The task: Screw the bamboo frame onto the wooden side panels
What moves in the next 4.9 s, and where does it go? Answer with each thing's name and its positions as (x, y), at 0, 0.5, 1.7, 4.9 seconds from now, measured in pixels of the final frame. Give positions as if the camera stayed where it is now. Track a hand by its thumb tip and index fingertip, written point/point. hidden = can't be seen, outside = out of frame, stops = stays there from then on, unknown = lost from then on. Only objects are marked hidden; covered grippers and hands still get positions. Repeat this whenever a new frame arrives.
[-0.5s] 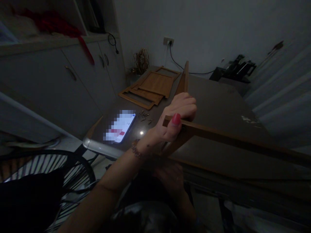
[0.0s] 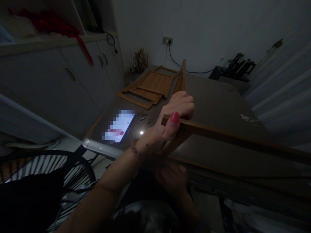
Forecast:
right hand: (157, 168)/(159, 172) (154, 172)/(150, 167) (152, 169)/(145, 164) (152, 170)/(144, 168)

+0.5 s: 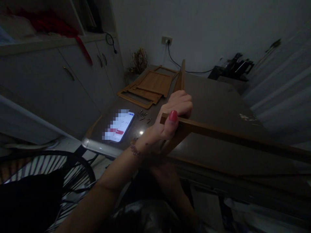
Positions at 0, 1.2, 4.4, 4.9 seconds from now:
right hand: (154, 171)/(150, 167) (152, 168)/(144, 164) (152, 169)/(143, 167) (155, 173)/(150, 167)

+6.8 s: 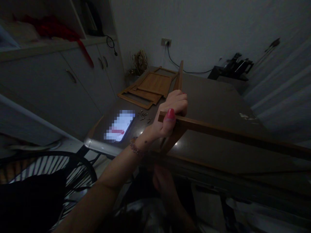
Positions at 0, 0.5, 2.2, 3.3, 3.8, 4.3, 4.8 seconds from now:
right hand: (156, 164)/(149, 174) (155, 165)/(158, 176) (157, 163)/(152, 166) (166, 175)/(163, 174) (158, 173)/(155, 170) (159, 171)/(154, 167) (160, 171)/(155, 167)

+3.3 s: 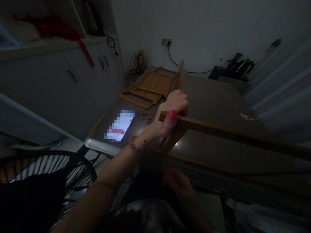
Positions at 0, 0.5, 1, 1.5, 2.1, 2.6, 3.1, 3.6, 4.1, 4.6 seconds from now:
right hand: (166, 175)/(163, 174) (158, 173)/(155, 170) (159, 171)/(154, 167) (160, 171)/(155, 167) (170, 173)/(163, 166) (169, 173)/(164, 166) (169, 174)/(164, 166) (167, 173)/(160, 166) (159, 171)/(154, 169) (155, 170)/(153, 168)

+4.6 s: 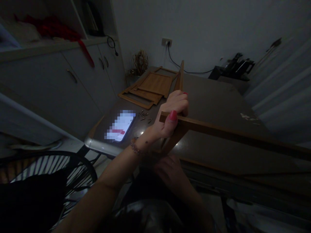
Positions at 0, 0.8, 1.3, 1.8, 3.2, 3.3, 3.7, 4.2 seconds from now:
left hand: (169, 114)/(177, 121) (168, 114)/(175, 120) (169, 114)/(177, 121) (172, 117)/(179, 122) (161, 114)/(175, 120) (162, 114)/(175, 121) (171, 113)/(178, 121) (167, 113)/(179, 120)
right hand: (155, 170)/(154, 168) (157, 171)/(154, 167) (153, 168)/(144, 164) (154, 168)/(148, 167) (154, 170)/(150, 165) (154, 172)/(149, 165) (156, 173)/(148, 167) (151, 169)/(147, 165)

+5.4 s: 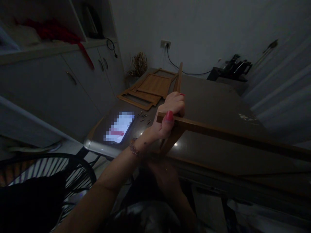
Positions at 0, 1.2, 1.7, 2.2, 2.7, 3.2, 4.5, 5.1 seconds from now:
long bamboo frame: (233, 138) (234, 138) (236, 138) (264, 143) (269, 139) (261, 130) (244, 128) (243, 127)
wooden side panel: (176, 91) (177, 91) (177, 90) (180, 90) (181, 88) (180, 85) (175, 83) (175, 83)
left hand: (162, 114)/(173, 121) (169, 113)/(177, 122) (171, 114)/(177, 121) (172, 116)/(176, 124) (171, 112)/(175, 119) (170, 106)/(175, 114) (171, 100)/(178, 112) (170, 101)/(177, 112)
right hand: (154, 169)/(146, 162) (154, 168)/(154, 165) (163, 176)/(162, 174) (255, 156)/(277, 143) (233, 136)/(242, 130) (229, 126)/(237, 121) (166, 154)/(161, 150) (162, 153)/(156, 151)

